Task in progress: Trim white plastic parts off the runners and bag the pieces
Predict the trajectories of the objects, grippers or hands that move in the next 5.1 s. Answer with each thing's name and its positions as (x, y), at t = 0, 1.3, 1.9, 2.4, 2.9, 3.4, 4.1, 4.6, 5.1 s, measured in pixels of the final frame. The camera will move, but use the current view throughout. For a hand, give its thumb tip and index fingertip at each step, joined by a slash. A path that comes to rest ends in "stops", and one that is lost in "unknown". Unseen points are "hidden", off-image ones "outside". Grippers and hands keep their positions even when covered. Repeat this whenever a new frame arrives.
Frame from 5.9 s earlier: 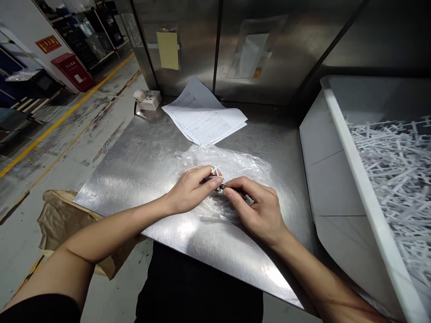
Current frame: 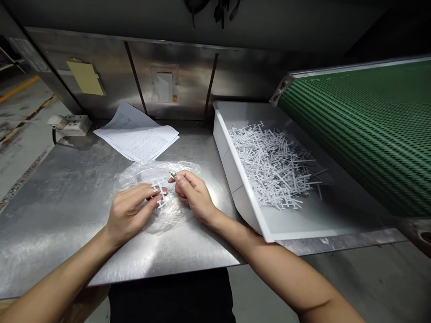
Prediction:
small metal clippers: (174, 176) hidden (170, 182) (171, 185) (169, 186) (171, 185) (168, 192) (169, 189) (171, 183)
white plastic runner: (160, 191) (158, 191) (165, 193) (167, 195) (170, 197) (169, 196) (168, 199) (171, 198) (160, 187)
left hand: (158, 196)/(162, 194) (155, 192)/(159, 190) (162, 194)/(162, 198) (164, 196)/(162, 203) (165, 198)/(163, 205) (165, 197)/(163, 204) (161, 197)/(161, 205) (165, 198)/(163, 205) (158, 189)/(161, 191)
right hand: (176, 175)/(171, 182) (164, 199)/(168, 203) (170, 186)/(167, 188) (170, 189)/(166, 188) (170, 188)/(169, 192) (171, 187)/(171, 192) (168, 194)/(166, 196) (170, 189)/(172, 196) (172, 186)/(170, 187)

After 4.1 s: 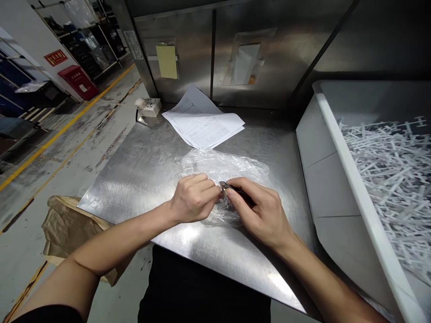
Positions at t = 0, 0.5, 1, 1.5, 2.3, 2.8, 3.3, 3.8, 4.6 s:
small metal clippers: (229, 188) (228, 184) (232, 179) (232, 182) (227, 185) (232, 179) (232, 179) (233, 180) (229, 185)
white plastic runner: (223, 194) (226, 194) (218, 179) (218, 178) (218, 181) (223, 187) (224, 189) stops
left hand: (217, 190)/(214, 198) (221, 193)/(217, 198) (217, 181)/(218, 184) (216, 177)/(214, 186) (216, 179)/(212, 188) (218, 187)/(214, 194) (221, 190)/(212, 199) (220, 190)/(213, 199) (223, 191)/(222, 194)
right hand: (228, 190)/(224, 191) (229, 185)/(229, 193) (233, 182)/(230, 183) (233, 183)/(229, 183) (229, 185)/(227, 191) (233, 181)/(230, 184) (234, 182)/(230, 184) (233, 183)/(230, 184) (231, 183)/(230, 190)

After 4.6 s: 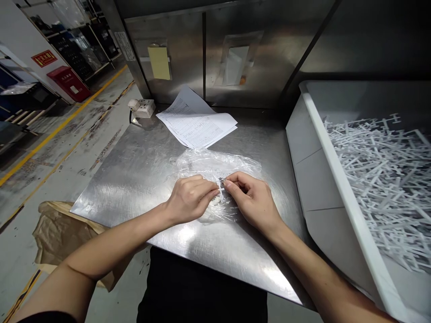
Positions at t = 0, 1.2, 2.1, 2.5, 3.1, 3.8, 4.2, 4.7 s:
white plastic runner: (220, 188) (221, 192) (217, 185) (209, 177) (211, 177) (215, 181) (212, 180) (211, 177)
left hand: (218, 190)/(217, 192) (218, 190)/(212, 198) (211, 186)/(211, 191) (209, 177)/(207, 189) (209, 177)/(204, 190) (210, 180)/(205, 191) (208, 176)/(206, 188) (208, 176)/(205, 187)

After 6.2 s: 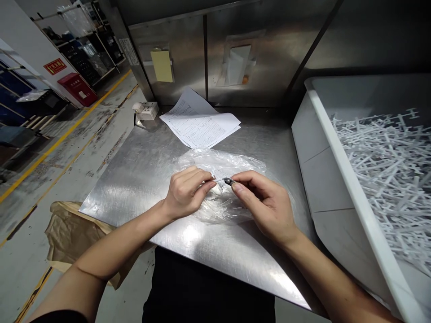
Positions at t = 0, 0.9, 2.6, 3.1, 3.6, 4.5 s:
small metal clippers: (229, 181) (222, 187) hidden (210, 196) (226, 180) (218, 179)
white plastic runner: (218, 181) (215, 184) (92, 251) hidden hidden hidden
left hand: (215, 182)/(214, 184) (211, 182)/(210, 187) (83, 246)/(85, 244) (22, 241)/(24, 227) unknown
right hand: (233, 184)/(229, 186) (223, 184)/(226, 194) unknown

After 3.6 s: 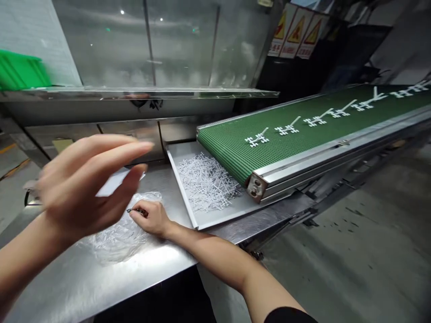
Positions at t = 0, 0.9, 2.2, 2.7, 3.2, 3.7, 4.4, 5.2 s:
small metal clippers: (137, 211) (133, 214) hidden hidden (140, 206) (137, 206) (143, 203) (139, 205)
white plastic runner: (257, 140) (250, 126) (135, 216) (135, 213) (134, 215) (130, 224) (134, 221) (132, 220)
left hand: (136, 170)/(145, 149) (248, 123)/(239, 132) (134, 215)/(137, 217) (133, 213)/(133, 221) (133, 216)/(137, 218) (128, 224)/(132, 226) (134, 218)/(136, 222) (132, 219)/(135, 221)
right hand: (129, 213)/(131, 214) (124, 216)/(130, 214) (138, 209)/(141, 214) (139, 206)/(142, 210) (138, 205)/(140, 210) (136, 204)/(139, 211) (140, 204)/(142, 200) (140, 205)/(142, 210)

